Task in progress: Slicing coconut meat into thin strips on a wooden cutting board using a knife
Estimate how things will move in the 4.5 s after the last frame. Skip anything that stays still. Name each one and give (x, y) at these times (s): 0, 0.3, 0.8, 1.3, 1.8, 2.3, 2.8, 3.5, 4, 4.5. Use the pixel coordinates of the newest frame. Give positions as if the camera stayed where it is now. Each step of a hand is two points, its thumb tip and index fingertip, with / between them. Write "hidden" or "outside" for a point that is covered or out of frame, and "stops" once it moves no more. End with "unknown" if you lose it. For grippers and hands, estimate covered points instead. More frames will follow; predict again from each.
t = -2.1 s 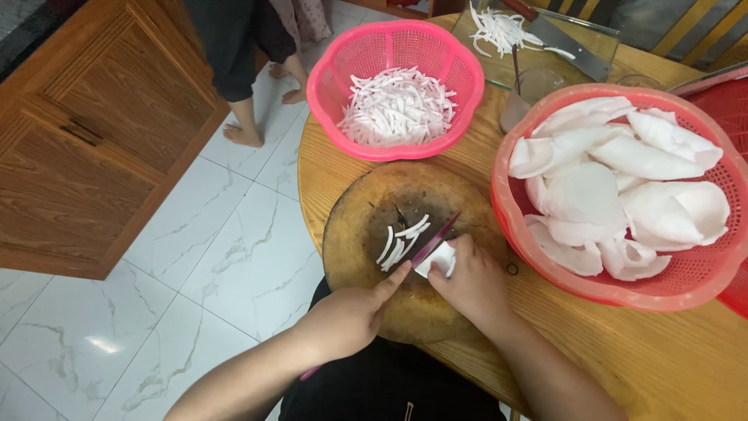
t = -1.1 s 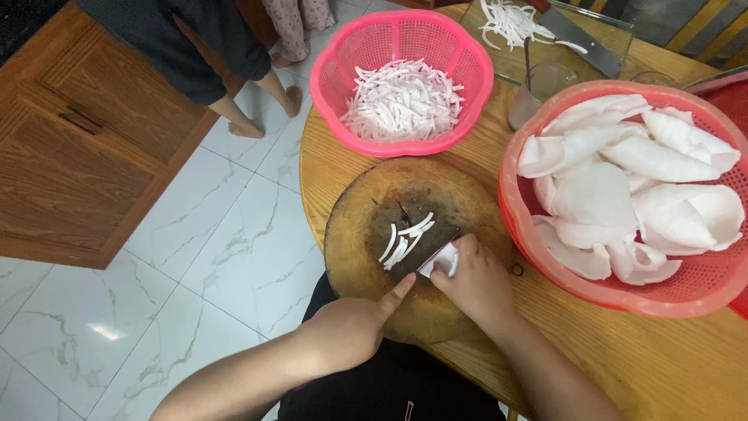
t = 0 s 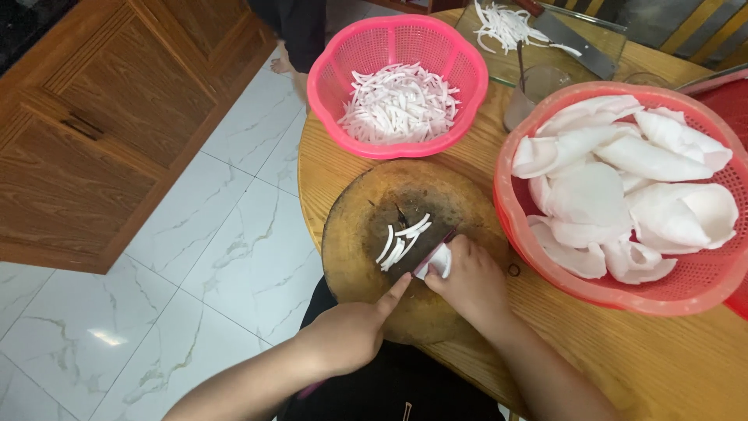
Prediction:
purple kitchen knife: (415, 270) (428, 256) (428, 260) (424, 260) (409, 255) (412, 276) (412, 275) (427, 254) (413, 269) (412, 276)
left hand: (373, 332)/(402, 276) (396, 307)/(422, 254) (400, 311)/(425, 254) (380, 321)/(421, 259) (372, 308)/(410, 255) (370, 333)/(407, 281) (366, 340)/(405, 281) (391, 305)/(423, 249) (377, 325)/(410, 271) (372, 333)/(406, 281)

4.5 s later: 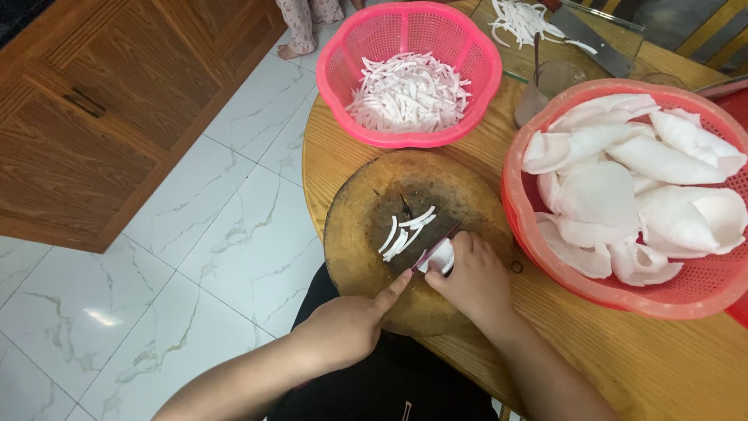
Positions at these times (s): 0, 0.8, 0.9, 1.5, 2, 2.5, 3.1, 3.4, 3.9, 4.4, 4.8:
purple kitchen knife: (415, 267) (432, 246) (435, 243) (435, 244) (416, 253) (418, 268) (423, 260) (433, 248) (412, 254) (419, 266) (423, 260)
left hand: (373, 322)/(409, 271) (387, 301)/(434, 246) (399, 294)/(432, 242) (407, 289)/(434, 238) (393, 295)/(415, 249) (373, 321)/(414, 269) (369, 318)/(420, 257) (400, 298)/(430, 245) (384, 299)/(408, 253) (380, 319)/(416, 265) (379, 315)/(422, 258)

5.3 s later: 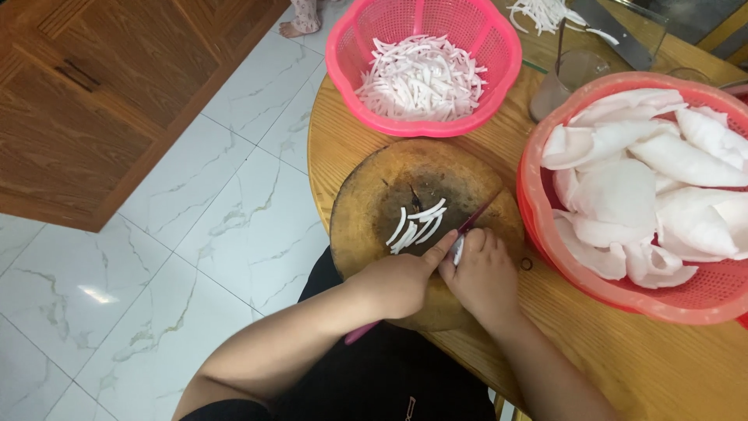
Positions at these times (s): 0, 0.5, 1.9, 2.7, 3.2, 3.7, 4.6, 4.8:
purple kitchen knife: (446, 240) (434, 246) (416, 243) (415, 245) (413, 251) (416, 247) (424, 242) (422, 249)
small piece of coconut meat: (458, 249) (441, 253) (432, 248) stops
left hand: (414, 288)/(446, 233) (399, 287)/(435, 239) (353, 296)/(416, 241) (377, 293)/(408, 246) (360, 305)/(411, 249) (354, 301)/(414, 245) (388, 289)/(420, 240) (380, 299)/(422, 245)
right hand: (449, 261)/(471, 249) (440, 266)/(456, 245) (435, 263)/(425, 256) stops

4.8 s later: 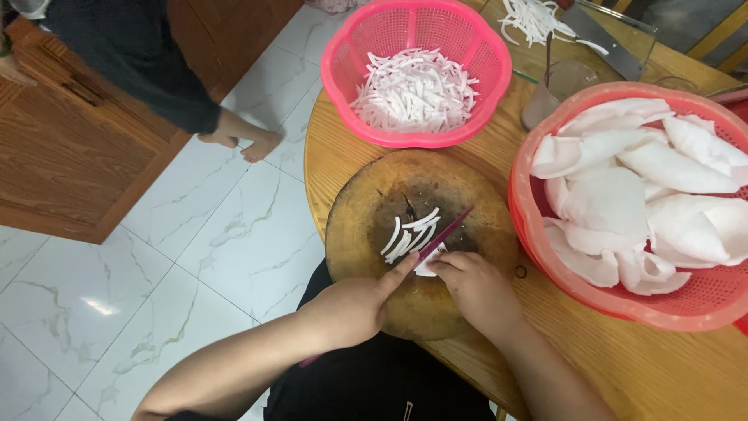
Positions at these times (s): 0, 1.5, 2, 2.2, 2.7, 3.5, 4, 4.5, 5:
purple kitchen knife: (416, 257) (432, 242) (417, 263) (416, 266) (417, 262) (419, 258) (419, 263) (416, 267) (428, 251)
left hand: (375, 307)/(416, 253) (404, 288)/(436, 231) (390, 306)/(416, 258) (374, 316)/(416, 260) (369, 320)/(416, 256) (378, 311)/(422, 252) (376, 321)/(417, 264) (372, 322)/(415, 267) (380, 309)/(427, 250)

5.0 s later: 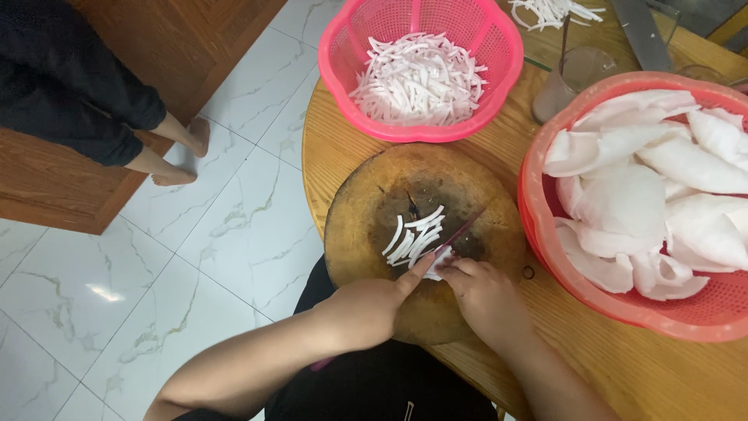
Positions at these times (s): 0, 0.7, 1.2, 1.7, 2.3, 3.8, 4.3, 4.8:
purple kitchen knife: (431, 255) (424, 266) (423, 272) (401, 273) (414, 283) (407, 277) (410, 272) (398, 265)
small piece of coconut meat: (438, 264) (439, 266) (439, 267) (439, 268) (438, 279) (440, 286) stops
bunch of thin coconut strips: (413, 239) (413, 239) (413, 239) (413, 239) (413, 239) (413, 239) (405, 236) (435, 243)
left hand: (381, 316)/(430, 254) (382, 321)/(425, 261) (378, 328)/(420, 270) (373, 319)/(398, 267) (373, 334)/(412, 282) (395, 303)/(406, 242) (400, 291)/(416, 232) (398, 275)/(398, 218)
right hand: (454, 288)/(439, 269) (455, 288)/(440, 269) (454, 286)/(441, 271) (453, 267)/(449, 245) (440, 283)/(456, 295) (475, 243)/(478, 215) (446, 222)/(437, 205) (432, 235)/(431, 216)

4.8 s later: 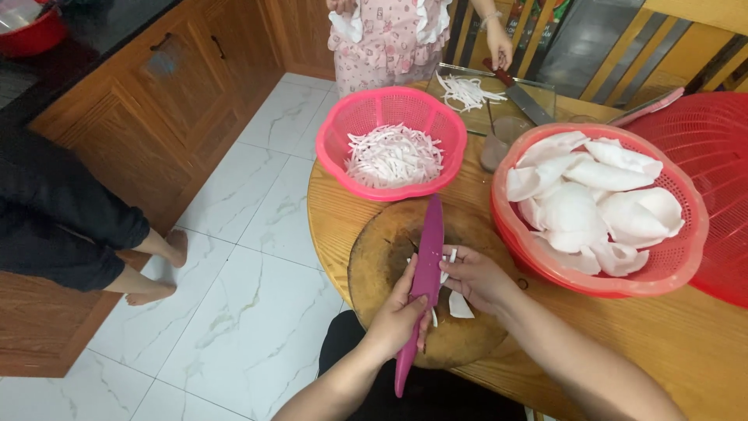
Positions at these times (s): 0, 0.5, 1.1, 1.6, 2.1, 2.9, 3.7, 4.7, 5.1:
purple kitchen knife: (423, 290) (383, 277) (386, 274) (386, 273) (383, 274) (379, 273) (382, 275) (384, 275) (391, 276)
small piece of coconut meat: (459, 305) (459, 305) (459, 305) (459, 305) (459, 305) (459, 305) (459, 305) (459, 305) (443, 292)
bunch of thin coconut strips: (444, 269) (422, 280) (417, 289) (426, 263) (414, 167) hidden hidden hidden hidden
short curved coconut strip: hidden hidden hidden (457, 285) (457, 285) hidden (455, 284) (411, 216) (411, 216)
left hand: (426, 298)/(412, 252) (387, 292)/(362, 255) (391, 294)/(364, 254) (391, 294)/(364, 254) (390, 293)/(358, 256) (389, 292)/(355, 256) (390, 293)/(358, 257) (393, 296)/(360, 257) (402, 302)/(372, 260)
right hand: (440, 264)/(433, 251) (428, 266)/(408, 260) (435, 291)/(411, 271) (433, 272)/(418, 262) (419, 160)/(409, 155) (428, 298)/(428, 291) (470, 289)/(458, 280) (448, 289)/(451, 278) (457, 299)/(445, 288)

